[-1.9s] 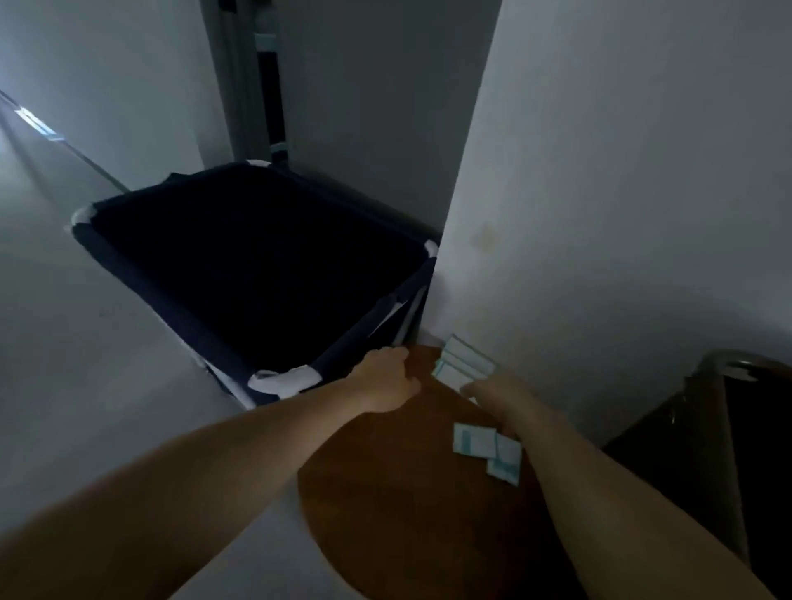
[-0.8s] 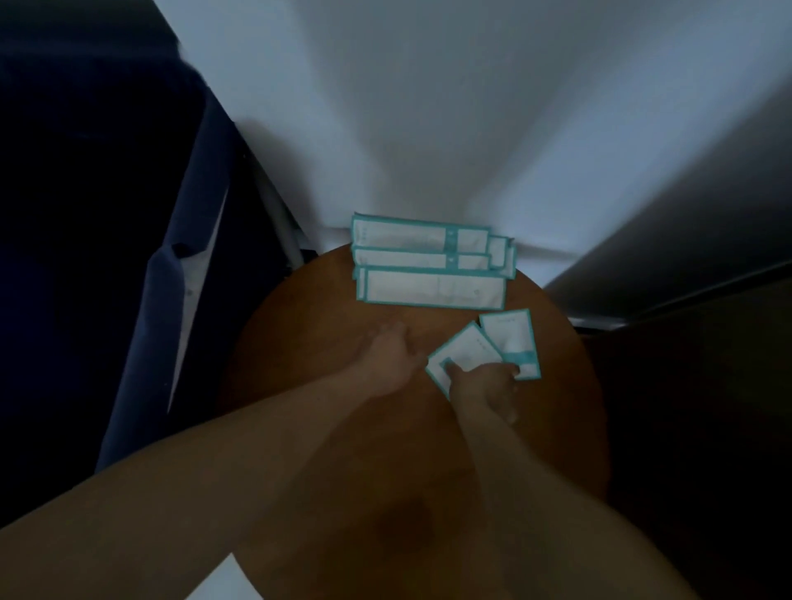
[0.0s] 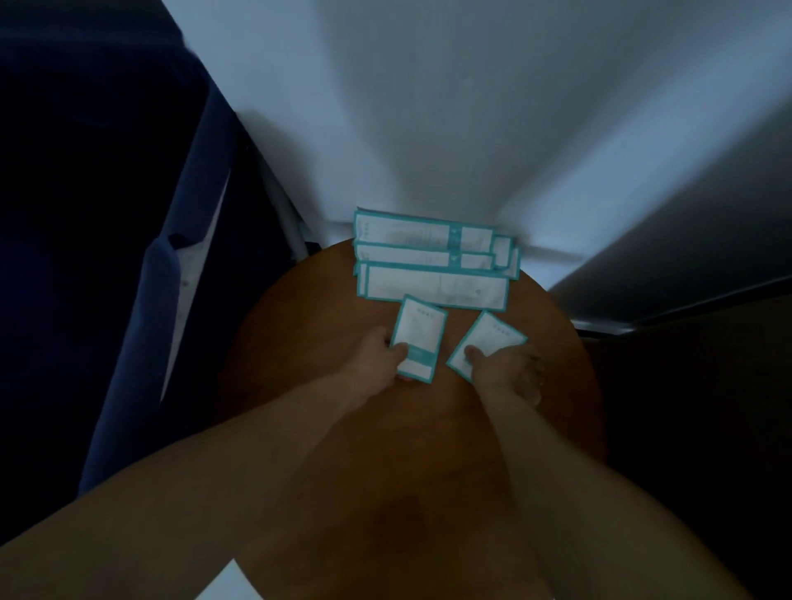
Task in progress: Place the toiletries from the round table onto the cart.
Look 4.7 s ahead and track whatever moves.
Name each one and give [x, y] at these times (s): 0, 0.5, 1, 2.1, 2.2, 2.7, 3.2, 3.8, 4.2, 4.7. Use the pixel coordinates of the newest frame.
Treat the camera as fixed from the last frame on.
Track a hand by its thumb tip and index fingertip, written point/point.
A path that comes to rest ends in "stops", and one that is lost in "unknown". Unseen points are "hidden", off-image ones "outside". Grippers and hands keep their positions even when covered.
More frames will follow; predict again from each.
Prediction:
small white and teal sachet: [486, 344] [500, 357] hidden hidden hidden hidden hidden hidden hidden hidden
right hand: [467, 348]/[531, 357] [497, 362]/[506, 357] unknown

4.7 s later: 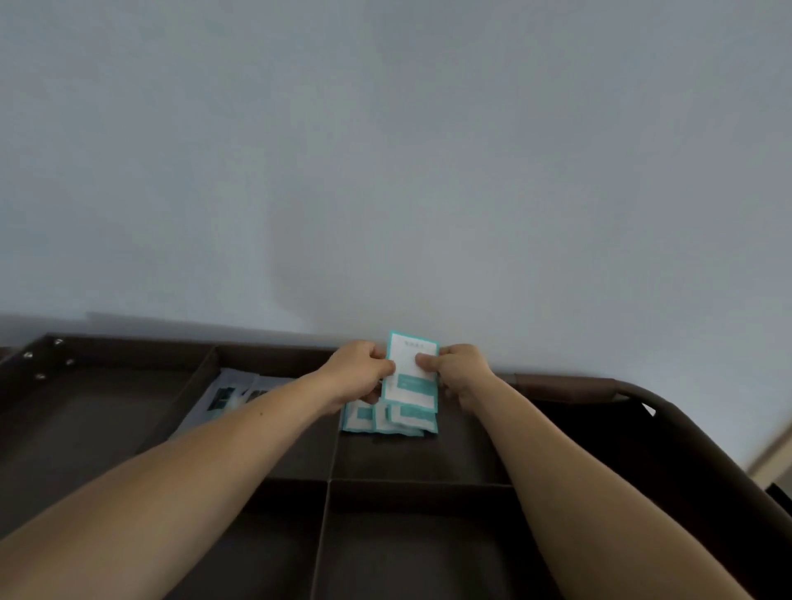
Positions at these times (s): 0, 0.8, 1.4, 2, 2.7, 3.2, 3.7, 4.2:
small white and teal sachet: [411, 372] [423, 423] hidden hidden hidden hidden hidden hidden
left hand: [390, 368]/[393, 371] [264, 382]/[252, 366] outside unknown
right hand: [416, 364]/[423, 368] [394, 359]/[408, 349] outside outside outside outside outside outside

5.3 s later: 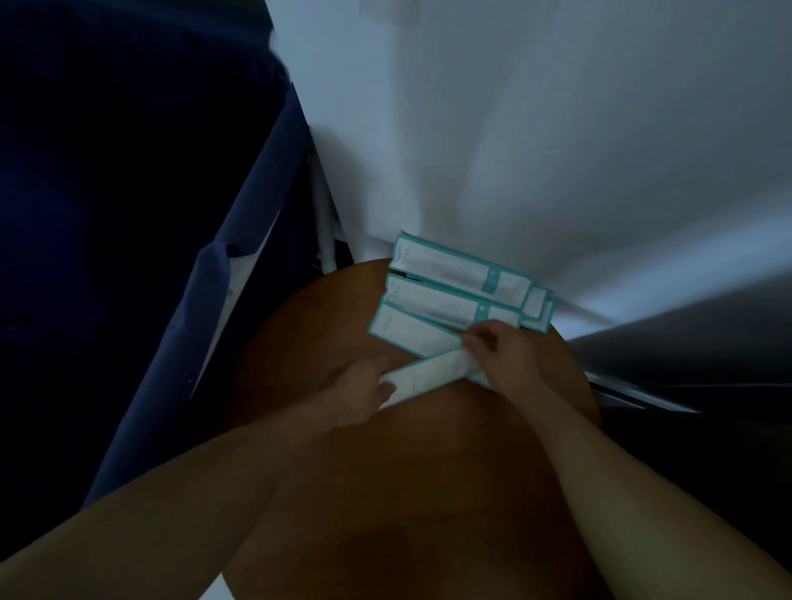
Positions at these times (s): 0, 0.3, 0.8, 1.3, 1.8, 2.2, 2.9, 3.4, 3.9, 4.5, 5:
long flat white and teal packet: [427, 375] [377, 357] [367, 369] [364, 422] hidden hidden hidden hidden hidden hidden hidden
long flat white and teal packet: [418, 336] [438, 354] [440, 365] outside hidden hidden hidden hidden hidden hidden hidden
left hand: [393, 379]/[397, 360] [374, 373]/[376, 366] [366, 389]/[362, 355] [322, 546]/[333, 506] unknown
right hand: [465, 340]/[468, 336] [457, 381]/[477, 351] [454, 397]/[456, 397] outside/[547, 598] unknown

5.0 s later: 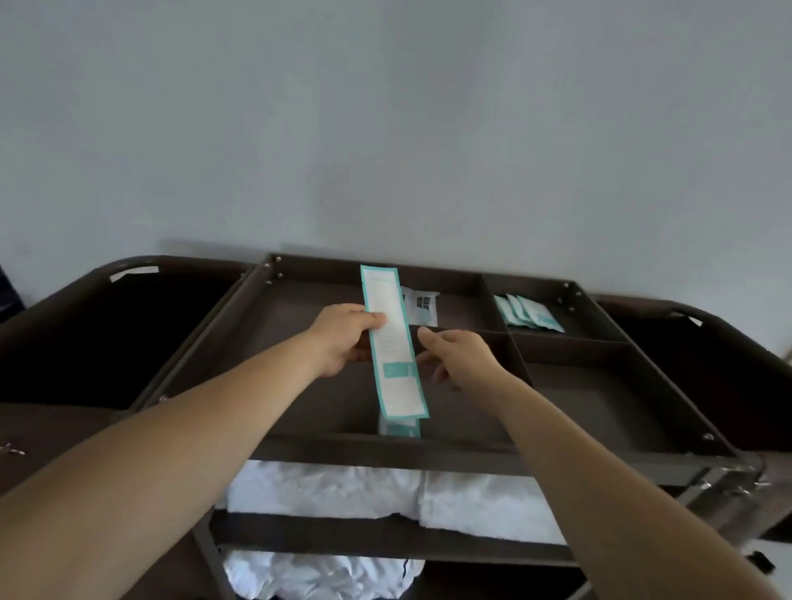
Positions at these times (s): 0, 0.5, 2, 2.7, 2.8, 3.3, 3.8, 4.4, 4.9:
long flat white and teal packet: [394, 343] [434, 381] hidden hidden hidden hidden hidden hidden hidden
narrow white and teal toothbrush packet: [98, 376] [98, 376] [98, 376] [98, 376] [98, 376] [98, 376] [98, 376] [82, 389] [48, 392]
left hand: [383, 321]/[387, 320] [375, 331]/[377, 338] outside outside outside outside [63, 374]/[74, 364] [68, 385]/[88, 375] [53, 387]/[54, 392]
right hand: [417, 333]/[419, 354] [433, 399]/[448, 405] outside outside outside [31, 358]/[43, 363] [86, 378]/[84, 380] [93, 384]/[109, 377] [35, 400]/[49, 389]

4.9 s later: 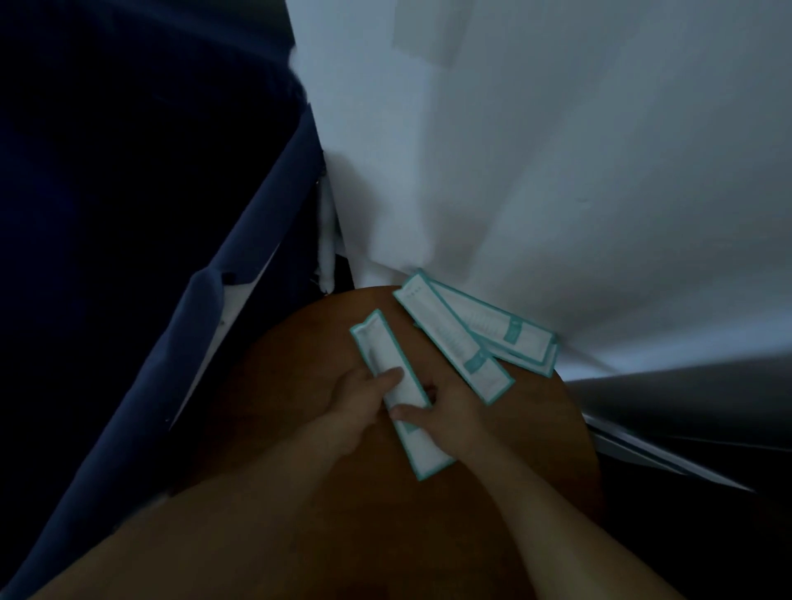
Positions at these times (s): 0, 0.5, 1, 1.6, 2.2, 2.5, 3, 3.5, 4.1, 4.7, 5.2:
narrow white and teal toothbrush packet: [401, 391] [360, 399] [344, 440] hidden hidden hidden hidden hidden hidden hidden hidden
narrow white and teal toothbrush packet: [453, 338] [439, 344] [441, 456] hidden hidden hidden hidden hidden hidden hidden hidden
left hand: [400, 372]/[399, 377] [355, 389]/[358, 374] [335, 447]/[339, 426] unknown
right hand: [391, 412]/[401, 384] [446, 373]/[473, 356] [415, 482]/[448, 457] unknown

